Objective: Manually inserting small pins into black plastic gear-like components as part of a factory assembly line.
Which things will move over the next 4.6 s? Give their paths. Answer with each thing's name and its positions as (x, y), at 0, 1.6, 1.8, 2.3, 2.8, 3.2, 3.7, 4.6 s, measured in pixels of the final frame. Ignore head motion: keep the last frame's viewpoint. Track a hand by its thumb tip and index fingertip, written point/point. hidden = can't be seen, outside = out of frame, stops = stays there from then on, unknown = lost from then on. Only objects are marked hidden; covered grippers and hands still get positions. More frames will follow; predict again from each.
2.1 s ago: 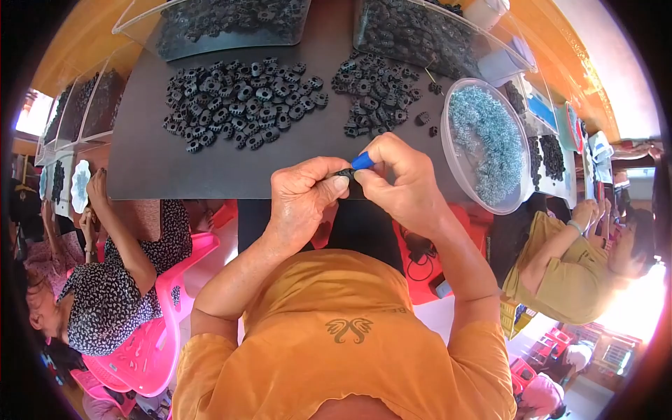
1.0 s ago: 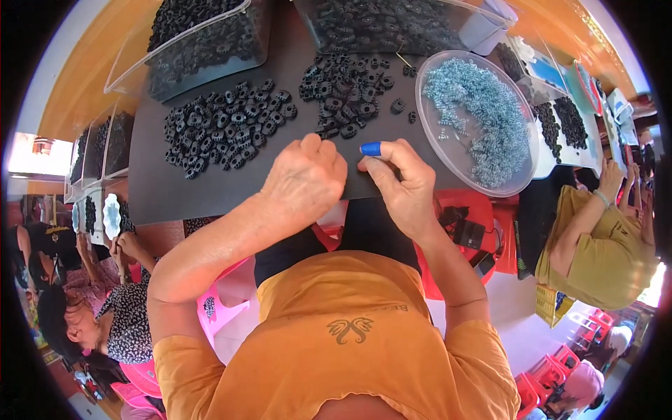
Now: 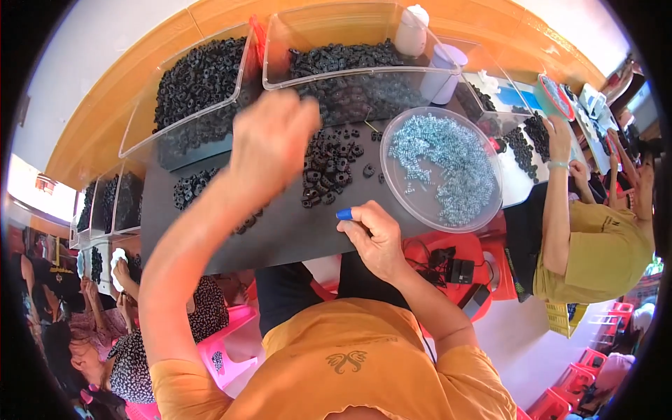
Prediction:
left hand: (303, 126)/(303, 124) (363, 150)/(370, 149) (373, 173)/(367, 161) (357, 189)/(352, 187) (300, 181)/(303, 169) (314, 209)/(316, 187) (339, 195)/(336, 188) (325, 231)/(322, 209)
right hand: (347, 221)/(343, 215) (420, 205)/(395, 218) (419, 205)/(393, 218) (414, 209)/(392, 222) (401, 214)/(384, 222) (360, 218)/(360, 207) (361, 221)/(360, 213) (335, 221)/(336, 212)

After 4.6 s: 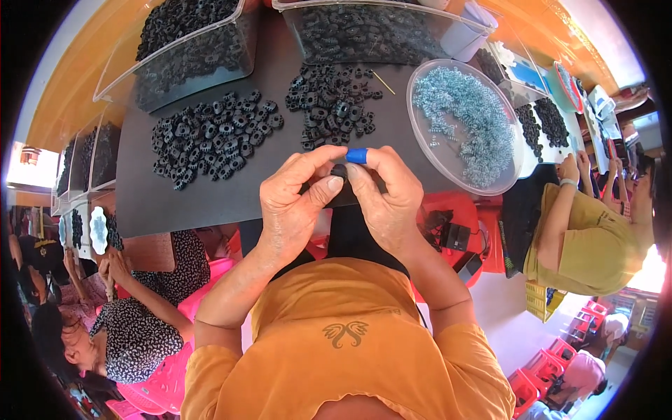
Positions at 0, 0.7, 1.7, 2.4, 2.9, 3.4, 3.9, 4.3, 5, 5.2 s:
black ribbed plastic housing: (338, 171) (326, 174) (311, 181) (312, 188) (314, 188) (312, 188) (315, 189) (319, 184) (308, 183) (312, 181)
left hand: (339, 178)/(338, 152) (320, 172)/(321, 167) (308, 183)/(312, 173) (310, 191)/(312, 180) (312, 191)/(313, 180) (312, 191)/(313, 180) (312, 192)/(313, 181) (316, 187)/(321, 176) (313, 187)/(316, 174) (307, 183)/(312, 172)
right hand: (350, 169)/(355, 158) (333, 183)/(338, 169) (365, 154)/(368, 145) (447, 149)/(448, 140) (438, 147)/(440, 141) (442, 148)/(448, 141) (451, 136)/(457, 138) (365, 165)/(366, 163) (312, 170)/(320, 175) (324, 165)/(331, 171)

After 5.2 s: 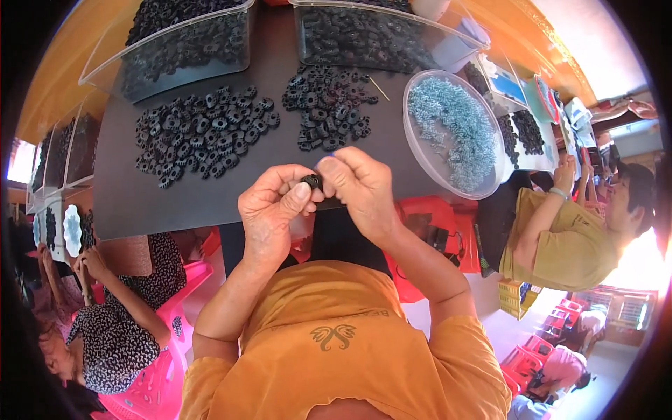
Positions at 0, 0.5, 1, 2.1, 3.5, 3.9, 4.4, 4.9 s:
black ribbed plastic housing: (312, 182) (314, 180) (316, 183) (313, 184) (311, 179) (313, 182) (316, 187) (297, 173)
small black plastic plunger: hidden hidden hidden hidden (323, 176) (323, 180) (316, 176) (309, 172)
left hand: (308, 184)/(311, 173) (311, 183)/(312, 173) (313, 185)/(314, 174) (312, 186)/(313, 175) (309, 182)/(312, 170) (313, 188)/(316, 173) (321, 190)/(322, 180) (299, 179)/(297, 168)
right hand: (323, 166)/(329, 173) (359, 142)/(363, 133) (362, 152)/(374, 147) (369, 171)/(365, 161) (330, 174)/(328, 165) (331, 180)/(334, 168) (333, 183)/(335, 181) (334, 179)/(338, 160)

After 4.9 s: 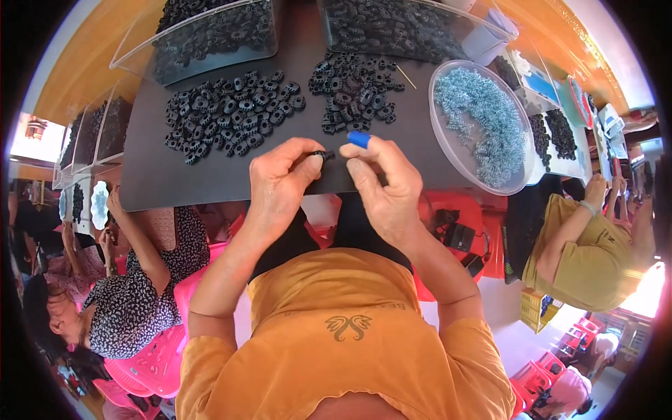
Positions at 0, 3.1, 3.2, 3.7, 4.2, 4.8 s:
black ribbed plastic housing: hidden hidden hidden (356, 145) (352, 151) (339, 152)
left hand: (319, 162)/(319, 151) (347, 140)/(353, 124) (345, 137)/(349, 122) (352, 150)/(347, 142) (356, 154)/(352, 146) (343, 160)/(339, 148)
right hand: (354, 163)/(357, 144) (364, 165)/(366, 159) (365, 165)/(368, 159) (367, 164)/(374, 155) (367, 166)/(371, 157) (366, 135)/(369, 125)

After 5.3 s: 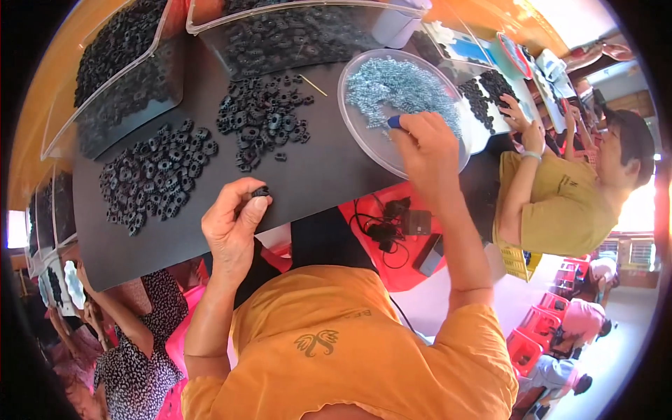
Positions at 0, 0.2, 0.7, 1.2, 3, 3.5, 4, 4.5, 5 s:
black ribbed plastic housing: (260, 192) (264, 191) (266, 191) (264, 191) (263, 195) (266, 194) (272, 199) (275, 201) (270, 193)
small black plastic plunger: (280, 156) (280, 156) (280, 156) (280, 156) hidden hidden (276, 192) (281, 198) (278, 191)
left hand: (266, 200)/(260, 185) (268, 198)/(262, 184) (270, 197)/(264, 188) (269, 196)/(263, 186) (262, 199)/(263, 185) (266, 200)/(267, 186) (272, 204)/(274, 189) (281, 207)/(281, 198) (274, 203)/(272, 192)
right hand: (401, 134)/(399, 127) (395, 128)/(389, 124) (384, 130)/(382, 126) (393, 143)/(398, 136) (293, 159)/(293, 152) (293, 170)/(298, 163) (284, 193)/(283, 180) (295, 195)/(293, 191) (293, 190)/(285, 183)

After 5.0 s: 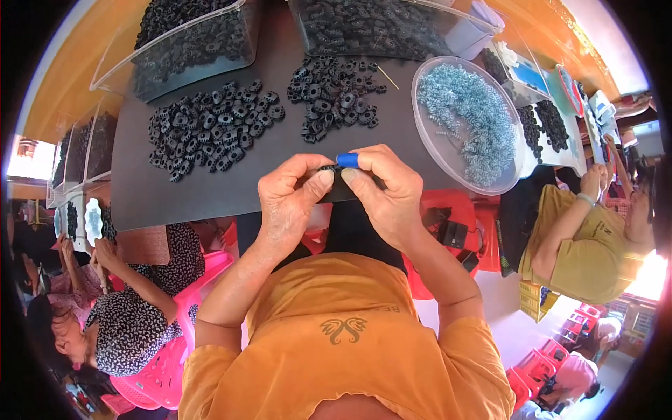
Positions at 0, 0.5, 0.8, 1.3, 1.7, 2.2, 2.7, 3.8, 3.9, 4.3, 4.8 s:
black ribbed plastic housing: hidden hidden hidden hidden hidden hidden hidden (335, 155) (339, 161) (343, 161) (347, 163)
left hand: (329, 179)/(330, 168) (338, 181)/(336, 173) (339, 188)/(337, 179) (334, 149)/(336, 144) outside unknown
right hand: (351, 171)/(345, 162) (366, 163)/(366, 153) (371, 161)/(366, 152) (368, 160)/(365, 153) (367, 154)/(368, 145) (361, 121)/(371, 107) (359, 114)/(365, 109) (378, 160)/(383, 150) (428, 149)/(431, 140) (441, 139)/(447, 135) (387, 161)/(391, 150)

